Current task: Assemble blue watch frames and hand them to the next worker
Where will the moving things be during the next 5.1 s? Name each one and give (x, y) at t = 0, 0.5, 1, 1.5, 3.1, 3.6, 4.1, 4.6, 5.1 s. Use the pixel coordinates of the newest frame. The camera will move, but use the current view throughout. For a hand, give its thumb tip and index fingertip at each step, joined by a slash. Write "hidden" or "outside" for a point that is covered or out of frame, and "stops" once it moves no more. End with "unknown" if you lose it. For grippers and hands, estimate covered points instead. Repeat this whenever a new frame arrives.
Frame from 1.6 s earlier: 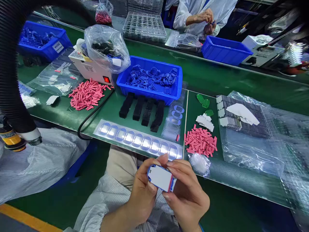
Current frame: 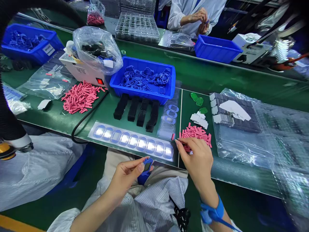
blue watch frame with display: (147, 165) (154, 162) (149, 167) (143, 173) hidden (187, 154) outside (17, 219) (56, 164)
blue-rimmed clear lens cover: (168, 151) (168, 151) (168, 151) (173, 152) (179, 183) (137, 181) (105, 181) (50, 160) (71, 158)
left hand: (146, 162)/(149, 158) (152, 158)/(155, 155) unknown
right hand: (177, 142)/(178, 141) (184, 131)/(183, 137) (177, 150)/(178, 147) (174, 154)/(175, 146) (186, 194)/(181, 176) unknown

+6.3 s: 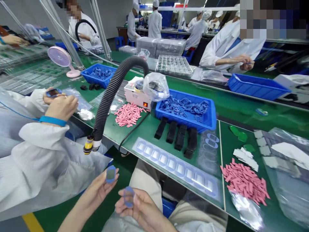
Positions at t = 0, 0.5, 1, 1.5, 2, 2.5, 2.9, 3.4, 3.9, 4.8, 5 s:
blue watch frame with display: (111, 174) (192, 184) (218, 190) (214, 189) (219, 191) (223, 194) (230, 192) (232, 199) (233, 214) (230, 205) (227, 204)
blue-rimmed clear lens cover: (129, 197) (229, 206) (269, 221) (280, 220) (228, 198) (231, 202) hidden hidden hidden hidden hidden
left hand: (110, 173)/(112, 169) (187, 176)/(196, 175) (203, 179)/(226, 182) (204, 178)/(214, 178) (216, 194)/(215, 184) (224, 199)/(222, 188) (224, 201)/(233, 187) (217, 203)/(254, 194) (239, 225)/(253, 207) (218, 200)/(230, 204) (221, 205)/(227, 203)
right hand: (134, 196)/(119, 194) (236, 205)/(219, 194) (285, 225)/(263, 209) (292, 229)/(260, 203) (221, 205)/(240, 187) (221, 207)/(243, 189) (220, 199)/(235, 183) (225, 207)/(240, 192) (233, 213)/(234, 208) (223, 205)/(233, 199) (231, 205)/(237, 202)

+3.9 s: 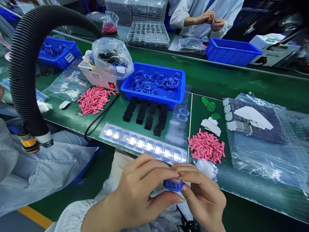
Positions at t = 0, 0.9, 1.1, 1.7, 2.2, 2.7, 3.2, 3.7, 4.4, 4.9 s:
blue watch frame with display: (173, 184) (173, 176) (170, 177) (168, 175) (169, 176) (174, 171) (173, 182) (174, 181) (175, 179) (179, 185)
left hand: (176, 194)/(187, 176) (165, 173)/(171, 176) (167, 177)/(168, 176) (163, 175)/(165, 173) (164, 174)/(164, 177) (170, 173)/(172, 171) (171, 185)/(172, 178) (171, 193)/(174, 168) (168, 178)/(172, 170) (175, 183)/(179, 162)
right hand: (177, 182)/(175, 179) (168, 178)/(177, 170) (175, 176)/(178, 173) (175, 178)/(175, 176) (176, 180)/(173, 177) (168, 176)/(178, 165) (180, 183)/(176, 179) (179, 183)/(176, 172) (180, 172)/(174, 166) (183, 169)/(175, 164)

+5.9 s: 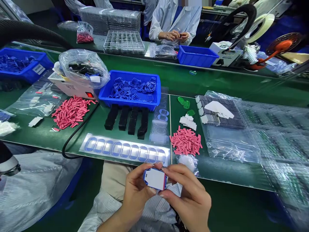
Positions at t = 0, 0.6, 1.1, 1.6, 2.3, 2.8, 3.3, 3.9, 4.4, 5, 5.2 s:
blue watch frame with display: (155, 179) (183, 166) (149, 159) hidden hidden (119, 192) (124, 190) (124, 191) (123, 182) (130, 199) (133, 197)
green circuit board: (190, 113) (190, 113) (192, 110) (187, 109) (154, 166) (166, 175) (146, 184) (143, 188) (140, 183) (139, 193) (141, 191)
left hand: (153, 191)/(149, 167) (155, 180)/(152, 160) (130, 163)/(133, 151) (124, 181)/(134, 163) (138, 180)/(149, 164) (145, 188)/(146, 165) (154, 196)/(145, 170) (155, 201)/(145, 173) (146, 179)/(145, 168) (151, 200)/(152, 185) (151, 199)/(154, 181)
right hand: (159, 191)/(163, 171) (164, 183)/(166, 167) (199, 115)/(195, 113) (190, 111)/(188, 111) (168, 173)/(158, 164) (174, 185)/(167, 162) (161, 191)/(154, 172) (160, 190)/(151, 178) (164, 195)/(149, 181) (160, 192)/(157, 186) (162, 192)/(158, 188)

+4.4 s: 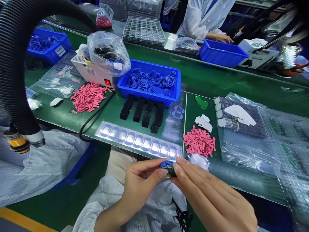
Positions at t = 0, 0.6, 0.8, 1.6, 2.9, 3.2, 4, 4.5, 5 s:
blue watch frame with display: (168, 167) (180, 184) (181, 183) (183, 179) (188, 183) (203, 184) (219, 74) (254, 67) (254, 67)
green circuit board: (171, 171) hidden (182, 179) hidden (192, 182) hidden (219, 74) (255, 66) (255, 66)
left hand: (168, 170)/(167, 159) (176, 190)/(181, 175) (175, 188)/(182, 173) (177, 187)/(183, 172) (187, 200)/(184, 171) (189, 203)/(188, 176) (141, 153)/(147, 147) stops
right hand: (184, 188)/(174, 171) (187, 183)/(181, 177) (187, 184)/(182, 180) (187, 188)/(182, 177) (188, 195)/(190, 172) (190, 198)/(189, 176) (205, 88)/(208, 83) (184, 116)/(183, 119) (154, 128)/(159, 132)

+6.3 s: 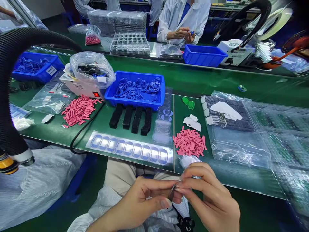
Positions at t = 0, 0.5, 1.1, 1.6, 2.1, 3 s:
dark LCD glass panel: (172, 192) (172, 184) (160, 174) (174, 200) (170, 196) (172, 198)
clear protective film: hidden (183, 186) (185, 161) hidden hidden hidden
left hand: (171, 205)/(179, 178) (176, 192)/(176, 174) (161, 174)/(163, 164) (161, 196)/(186, 199) (171, 207)/(180, 185) (177, 210)/(180, 185)
right hand: (182, 183)/(178, 188) (189, 191)/(186, 195) (186, 173)/(184, 165) (171, 210)/(174, 191) (180, 189)/(178, 195) (179, 187)/(176, 192)

